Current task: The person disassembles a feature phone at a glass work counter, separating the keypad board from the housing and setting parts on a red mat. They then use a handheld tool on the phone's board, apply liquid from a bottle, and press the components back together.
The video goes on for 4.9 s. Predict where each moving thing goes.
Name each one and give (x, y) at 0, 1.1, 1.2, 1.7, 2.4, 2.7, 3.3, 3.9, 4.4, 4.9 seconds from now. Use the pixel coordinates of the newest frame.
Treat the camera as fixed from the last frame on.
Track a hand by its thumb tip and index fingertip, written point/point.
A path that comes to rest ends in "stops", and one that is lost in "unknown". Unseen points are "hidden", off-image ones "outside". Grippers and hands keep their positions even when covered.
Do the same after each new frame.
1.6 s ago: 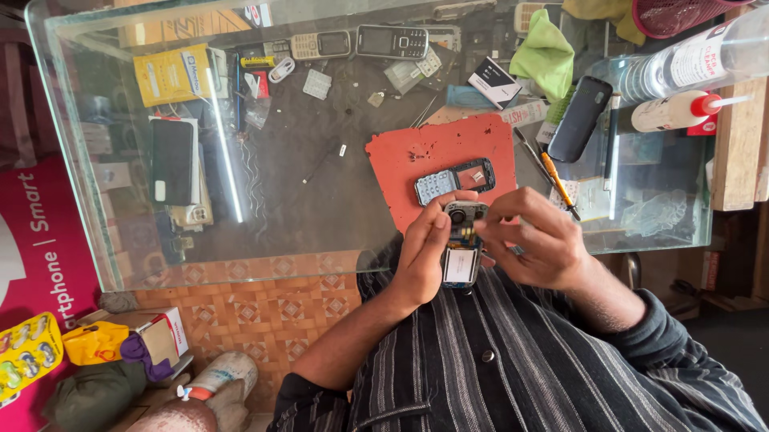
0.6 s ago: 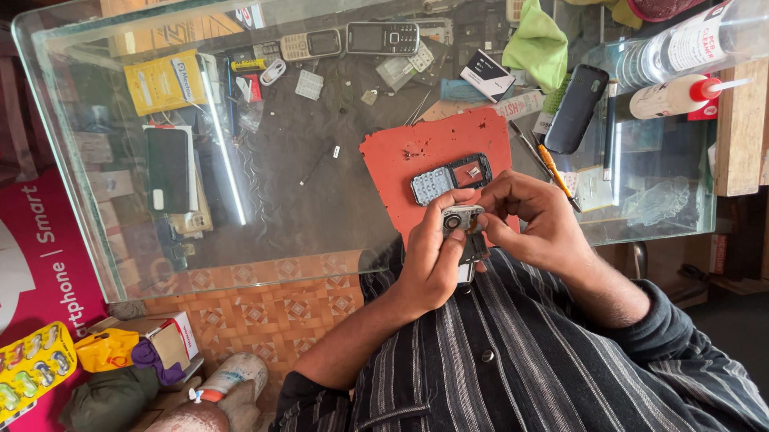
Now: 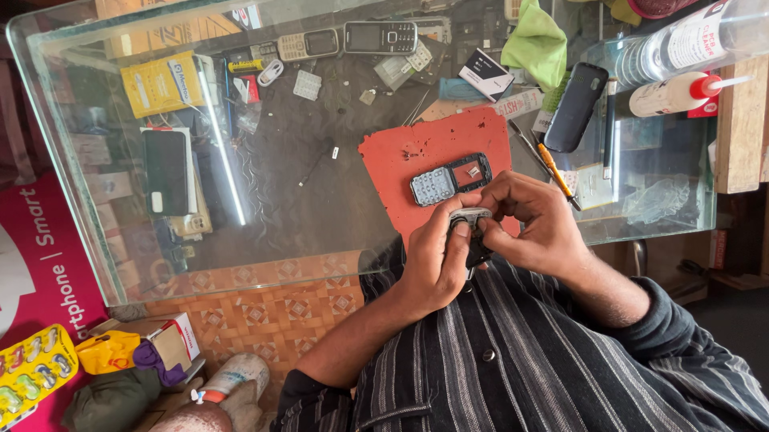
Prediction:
opened feature phone with blue circuit board: (469, 238) (459, 236) (460, 236) (464, 238) (475, 239) (478, 239) (472, 231) (471, 219) stops
left hand: (464, 224)/(476, 195) (443, 206)/(471, 176) (450, 209)/(469, 176) (459, 218)/(469, 179) (465, 225)/(477, 209) (471, 228)/(480, 215) (469, 214)/(476, 200) (471, 204)/(475, 187) (474, 209)/(472, 193) (480, 213)/(474, 202)
right hand: (486, 224)/(482, 210) (486, 222)/(481, 206) (483, 214)/(488, 202) (483, 215)/(483, 197) (496, 223)/(491, 217) (494, 224)/(495, 219) (495, 219)/(490, 201) (491, 212)/(488, 190) stops

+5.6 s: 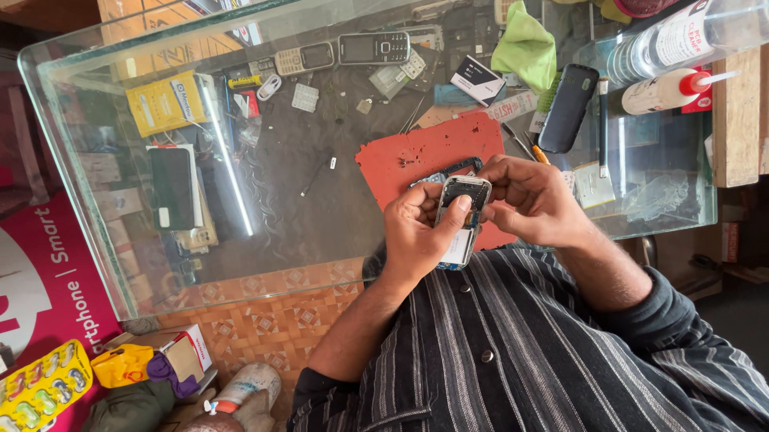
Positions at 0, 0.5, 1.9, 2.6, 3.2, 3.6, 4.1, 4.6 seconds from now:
opened feature phone with blue circuit board: (460, 222) (460, 219) (458, 211) (467, 189) (463, 183) (448, 183) (446, 192) (443, 196)
left hand: (464, 201)/(461, 194) (465, 197)/(464, 189) (448, 215)/(460, 166) (450, 215)/(460, 188) (415, 186)/(438, 182) (415, 185)/(437, 177) (423, 186)/(443, 184) (418, 192)/(442, 186)
right hand: (491, 209)/(479, 189) (486, 207)/(476, 188) (490, 167)/(484, 141) (492, 173)/(485, 151) (494, 176)/(489, 142) (460, 216)/(453, 199) (461, 210)/(463, 202) (469, 217)/(461, 211)

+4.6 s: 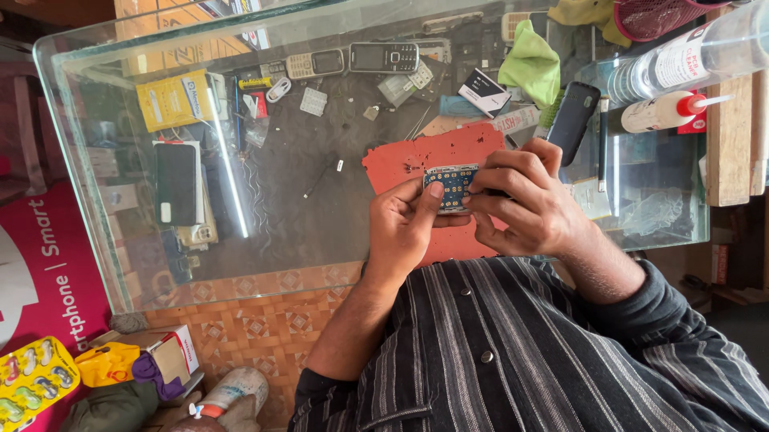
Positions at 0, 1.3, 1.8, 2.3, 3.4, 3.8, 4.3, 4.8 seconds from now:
opened feature phone with blue circuit board: (458, 188) (463, 242) (465, 257) (470, 244) (462, 235) (463, 233) (467, 229) (469, 229)
left hand: (435, 184)/(456, 180) (459, 224)/(461, 192) (452, 224)/(459, 203) (455, 219)/(461, 199) (451, 196)/(467, 189) (453, 202)/(467, 195) (460, 216)/(474, 198) (456, 214)/(470, 200)
right hand: (481, 209)/(474, 202) (490, 214)/(484, 196) (505, 219)/(491, 208) (495, 227)/(489, 201) (481, 216)/(478, 202) (482, 218)/(486, 207) (487, 218)/(493, 210) (494, 223)/(494, 212)

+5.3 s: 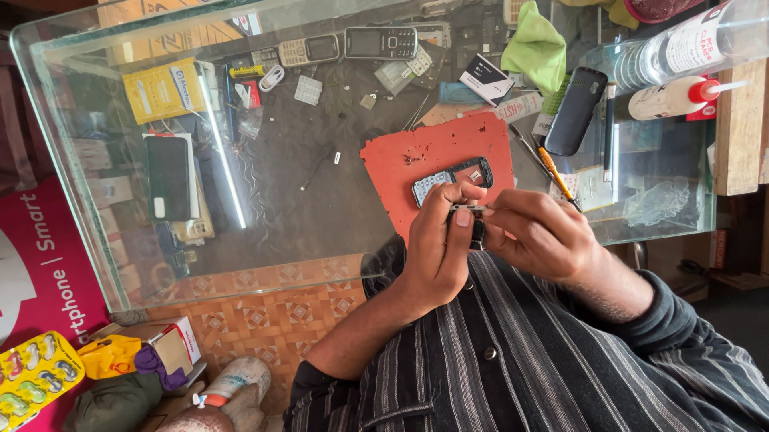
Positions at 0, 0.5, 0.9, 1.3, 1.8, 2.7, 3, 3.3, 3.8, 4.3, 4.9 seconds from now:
opened feature phone with blue circuit board: (475, 227) (477, 226) (477, 225) (476, 225) (470, 222) (457, 186) (449, 184) (455, 188) (458, 203) (469, 195) (453, 154)
left hand: (463, 209)/(476, 193) (466, 211)/(480, 190) (463, 206)/(480, 187) (463, 207)/(477, 190) (476, 205)/(474, 189) (451, 174)/(453, 159) (437, 171)/(443, 153) (441, 171)/(448, 152) (462, 199)/(464, 175) (468, 203)/(475, 177) (433, 175)/(443, 137)
right hand: (491, 210)/(496, 208) (498, 213)/(493, 199) (497, 203)/(494, 196) (490, 208)/(492, 196) (489, 211)/(490, 191) (463, 176)/(468, 150) outside/(641, 430) outside (485, 194)/(484, 174) (486, 200)/(482, 176) (487, 189)/(489, 150)

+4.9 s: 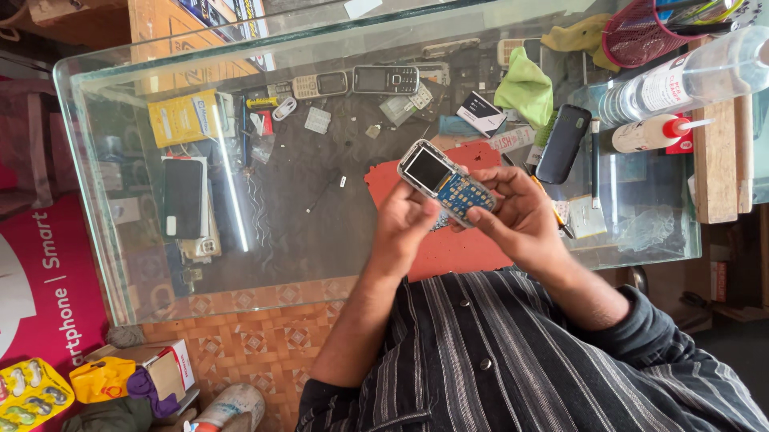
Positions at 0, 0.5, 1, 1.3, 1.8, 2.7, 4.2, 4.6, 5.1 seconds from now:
opened feature phone with blue circuit board: (446, 184) (439, 194) (445, 206) (445, 208) (447, 214) (450, 223) (439, 212) (439, 214) (450, 215)
left hand: (429, 201)/(438, 170) (441, 202)/(438, 169) (448, 218)/(446, 185) (448, 218)/(446, 190) (450, 226)/(449, 197) (451, 232)/(458, 206) (445, 224)/(443, 195) (442, 224)/(442, 193) (453, 227)/(453, 195)
right hand: (475, 213)/(476, 180) (470, 207)/(468, 191) (478, 208)/(482, 199) (476, 215)/(482, 207) (479, 224)/(483, 212) (479, 227)/(484, 222) (488, 237)/(474, 222) (486, 230)/(483, 211) (479, 227)/(476, 222)

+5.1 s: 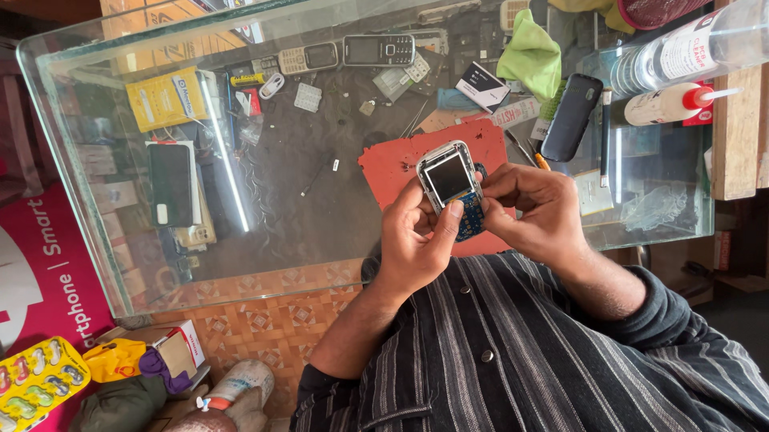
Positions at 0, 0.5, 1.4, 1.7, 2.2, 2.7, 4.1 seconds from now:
opened feature phone with blue circuit board: (453, 191) (334, 173) (338, 200) (339, 208) (358, 225) (362, 218) (445, 219)
orange-handled screwdriver: (542, 162) (542, 162) (543, 189) (557, 188) stops
tiny silver metal phone part: hidden (472, 183) (472, 183) (472, 183) (470, 183) (467, 183) (464, 208)
left hand: (457, 204)/(457, 167) (341, 180)/(337, 154) (341, 210)/(335, 181) (344, 215)/(336, 188) (364, 231)/(354, 204) (369, 229)/(355, 198) (452, 237)/(443, 203)
right hand: (486, 204)/(483, 199) (507, 152)/(496, 137) (551, 216)/(554, 210) (530, 196)/(532, 177) (481, 183)/(485, 176) (459, 186)/(457, 176) (472, 220)/(468, 206)

